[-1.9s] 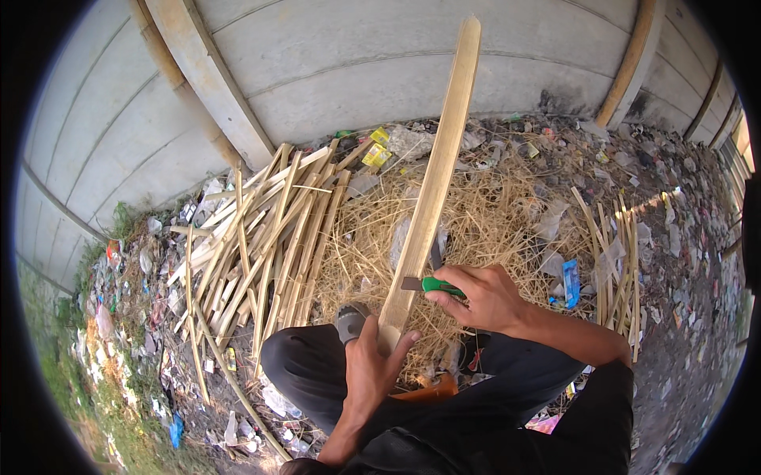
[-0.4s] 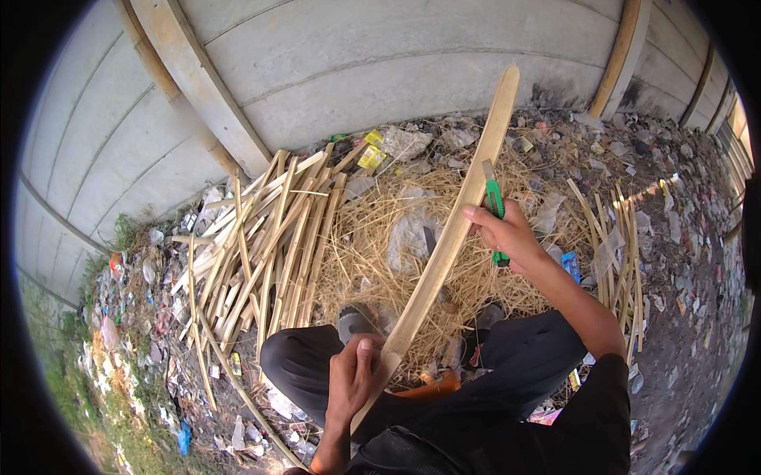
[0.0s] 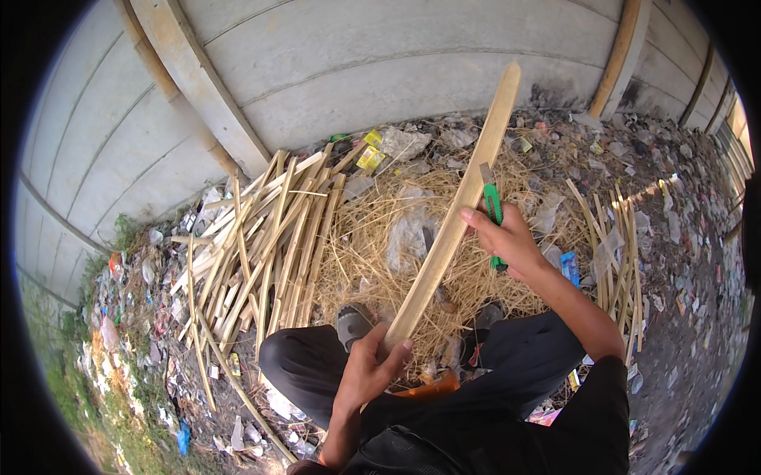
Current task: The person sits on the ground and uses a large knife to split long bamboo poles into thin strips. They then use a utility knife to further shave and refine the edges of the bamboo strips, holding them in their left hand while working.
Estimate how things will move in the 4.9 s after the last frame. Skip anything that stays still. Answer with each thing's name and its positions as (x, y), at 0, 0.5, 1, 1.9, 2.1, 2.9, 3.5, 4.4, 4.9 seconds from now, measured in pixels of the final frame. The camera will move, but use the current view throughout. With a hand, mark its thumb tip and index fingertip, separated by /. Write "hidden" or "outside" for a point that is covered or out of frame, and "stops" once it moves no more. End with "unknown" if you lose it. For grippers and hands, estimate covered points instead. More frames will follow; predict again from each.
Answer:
long bamboo strip: (453, 230) (424, 200) (448, 196) (451, 194) (452, 193) (457, 193) (451, 194) (461, 225) (464, 199)
green utility knife: (492, 207) (456, 297) (429, 332) (435, 323) (436, 317) (428, 334) (432, 320) (518, 219) (446, 313)
left hand: (410, 341)/(406, 341) (423, 349)/(389, 314) (438, 347)/(396, 314) (429, 334)/(396, 320) (428, 335)/(396, 323) (439, 350)/(403, 322) (429, 334)/(401, 320) (406, 359)/(386, 356) (436, 344)/(400, 325)
right hand: (465, 212)/(465, 224) (450, 311)/(453, 289) (428, 345)/(428, 321) (433, 331)/(433, 313) (435, 327)/(437, 308) (426, 347)/(426, 322) (429, 330)/(434, 310) (510, 228)/(508, 224) (441, 328)/(445, 304)

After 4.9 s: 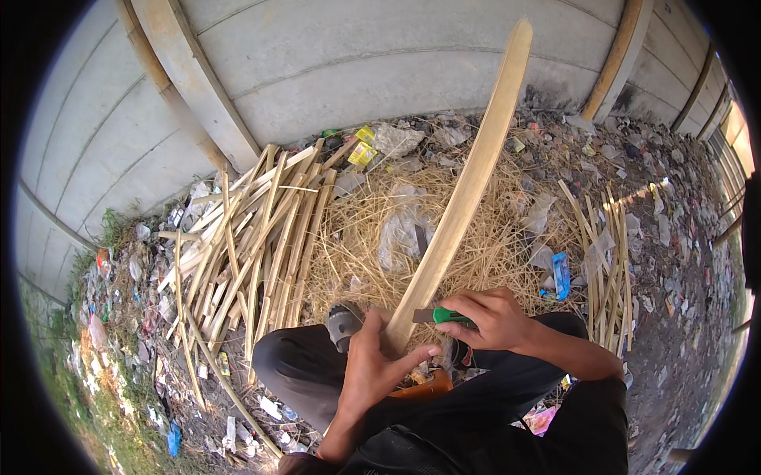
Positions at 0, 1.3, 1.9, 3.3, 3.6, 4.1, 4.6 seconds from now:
long bamboo strip: (466, 199) (463, 195) (461, 198) (467, 228) (474, 224) (469, 208) (459, 203)
green utility knife: (446, 315) (453, 295) (456, 287) (506, 237) (506, 232) (466, 293) (435, 320)
left hand: (436, 346)/(399, 327) (422, 333)/(395, 334) (417, 341)/(388, 340) (403, 363)/(385, 360) (415, 352)/(402, 343) (423, 335)/(421, 327) (422, 335)/(417, 315)
right hand: (440, 329)/(444, 305) (444, 307)/(452, 287) (447, 299)/(455, 279) (478, 248)/(466, 236) (477, 244)/(467, 238) (458, 303)/(463, 286) (431, 331)/(436, 311)

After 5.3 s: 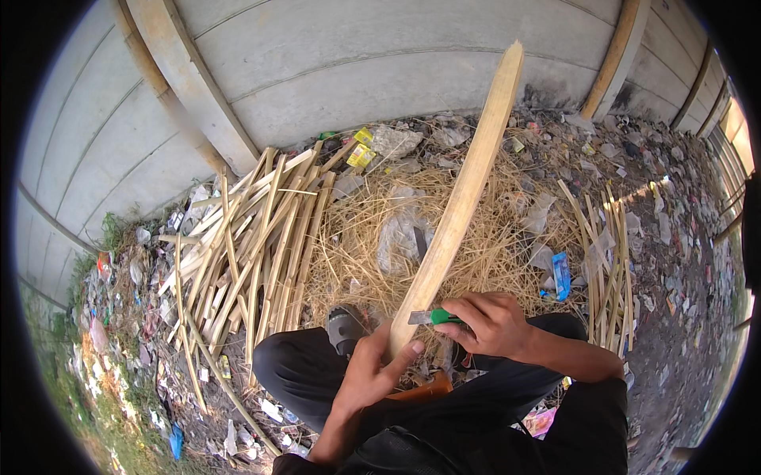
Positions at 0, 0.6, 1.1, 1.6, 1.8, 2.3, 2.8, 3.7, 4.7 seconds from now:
long bamboo strip: (460, 209) (458, 242) (443, 207) (453, 199) (451, 201) (448, 203) (444, 209) (423, 227) (407, 207)
green utility knife: (441, 316) (526, 224) (429, 324) (427, 326) (431, 320) (437, 310) (443, 298) (476, 192) (443, 270)
left hand: (422, 343)/(415, 322) (408, 373)/(401, 361) (425, 350)/(394, 330) (432, 339)/(401, 327) (427, 332)/(395, 331) (418, 332)/(391, 337) (409, 338)/(386, 344) (387, 363)/(372, 362) (382, 334)/(369, 345)
right hand: (436, 327)/(445, 307) (512, 230)/(518, 219) (426, 337)/(433, 316) (425, 338)/(432, 318) (428, 333)/(436, 314) (434, 323)/(444, 302) (438, 305)/(447, 288) (470, 196)/(476, 187) (436, 283)/(441, 265)

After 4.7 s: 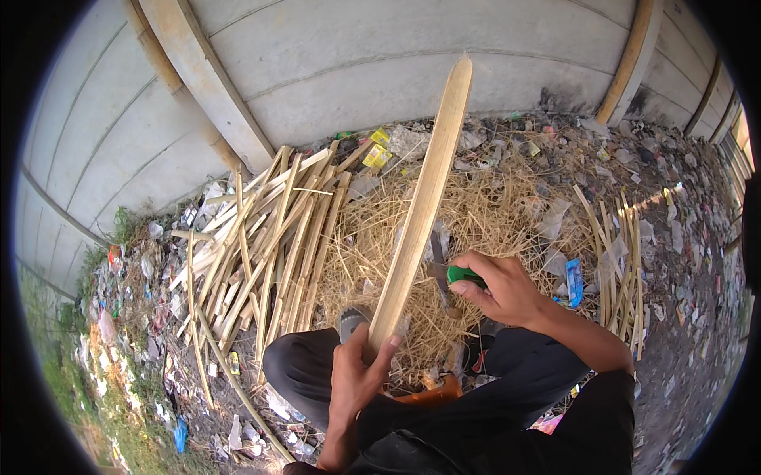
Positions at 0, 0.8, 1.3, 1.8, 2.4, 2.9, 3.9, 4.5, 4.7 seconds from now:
long bamboo strip: (423, 211) (443, 194) (441, 203) (440, 224) (434, 222) (440, 206) (421, 259) (428, 247) (430, 249)
green utility knife: (459, 275) (430, 314) (438, 301) (468, 247) (454, 288) (431, 310) (524, 220) (525, 241) (525, 242)
left hand: (395, 338)/(382, 348) (417, 327)/(393, 338) (410, 329)/(394, 336) (403, 348)/(386, 357) (400, 347)/(397, 349) (412, 334)/(413, 321) (386, 375)/(386, 380) (397, 358)/(389, 359) (399, 358)/(390, 362)
right hand: (451, 288)/(457, 270) (427, 326)/(432, 308) (434, 313)/(443, 294) (459, 261)/(469, 244) (447, 297)/(455, 281) (427, 323)/(436, 303) (517, 227)/(524, 206) (518, 249)/(515, 236) (519, 246)/(516, 235)

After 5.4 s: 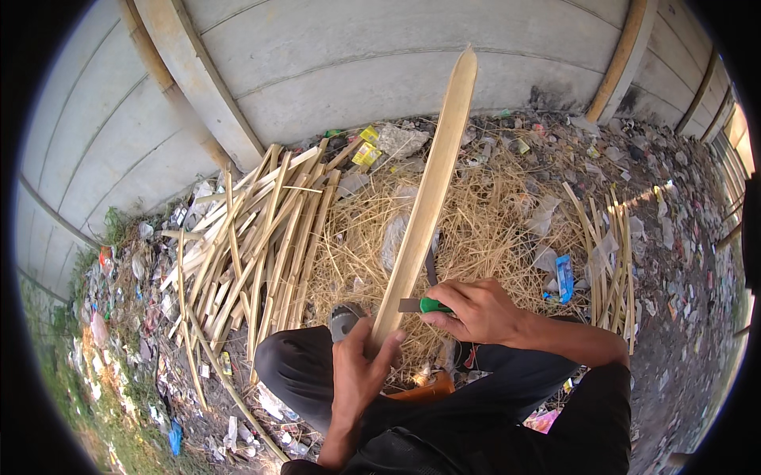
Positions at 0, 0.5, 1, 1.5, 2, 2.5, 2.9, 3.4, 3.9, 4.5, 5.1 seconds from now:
long bamboo strip: (427, 207) (421, 201) (427, 197) (426, 215) (426, 198) (421, 195) (422, 192) (421, 193) (424, 204) (422, 222) (416, 263)
green utility knife: (430, 305) (417, 321) (418, 317) (466, 237) (421, 316) (419, 322) (418, 318) (425, 308) (447, 267) (456, 247) (517, 182)
left hand: (400, 333)/(387, 341) (402, 332)/(390, 326) (405, 329)/(394, 326) (399, 342)/(392, 344) (400, 336)/(387, 331) (403, 334)/(394, 332) (401, 332)/(391, 332) (398, 331)/(391, 334) (397, 338)/(387, 341) (392, 350)/(380, 358) (384, 376)/(373, 384)
right hand: (425, 318)/(433, 298) (413, 335)/(419, 315) (413, 330)/(421, 310) (452, 253)/(462, 242) (415, 329)/(424, 309) (413, 336)/(423, 314) (414, 333)/(423, 311) (418, 323)/(429, 300) (431, 287)/(444, 269) (441, 266)/(449, 248) (514, 189)/(514, 190)

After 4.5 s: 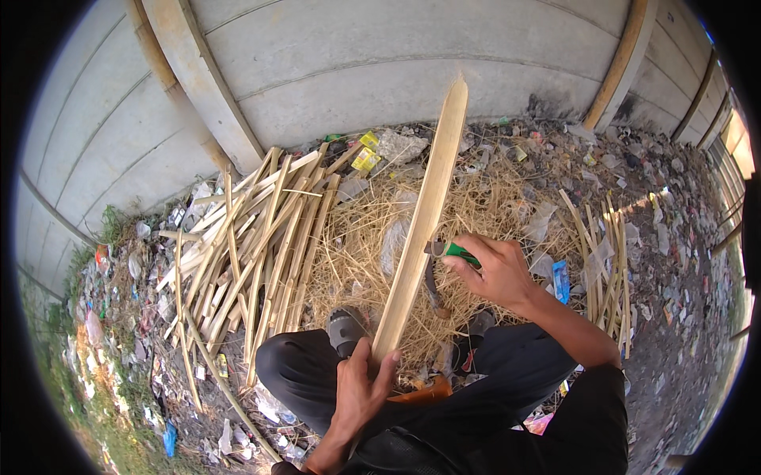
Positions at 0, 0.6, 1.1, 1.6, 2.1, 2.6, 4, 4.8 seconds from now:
long bamboo strip: (424, 226) (418, 267) (453, 245) (447, 238) (435, 222) (436, 221) (425, 236) (434, 224)
green utility knife: (458, 251) (517, 188) (494, 231) (459, 286) (441, 299) (442, 294) (439, 293) (434, 301)
left hand: (394, 351)/(382, 360) (385, 378)/(374, 386) (408, 363)/(393, 367) (416, 339)/(408, 341) (404, 336)/(396, 339) (405, 335)/(398, 337) (399, 342)/(389, 349) (404, 334)/(391, 343)
right hand: (443, 269)/(451, 252) (515, 195)/(514, 196) (463, 246)/(457, 236) (450, 297)/(457, 280) (434, 313)/(445, 294) (434, 308)/(448, 288) (432, 307)/(439, 285) (427, 315)/(439, 294)

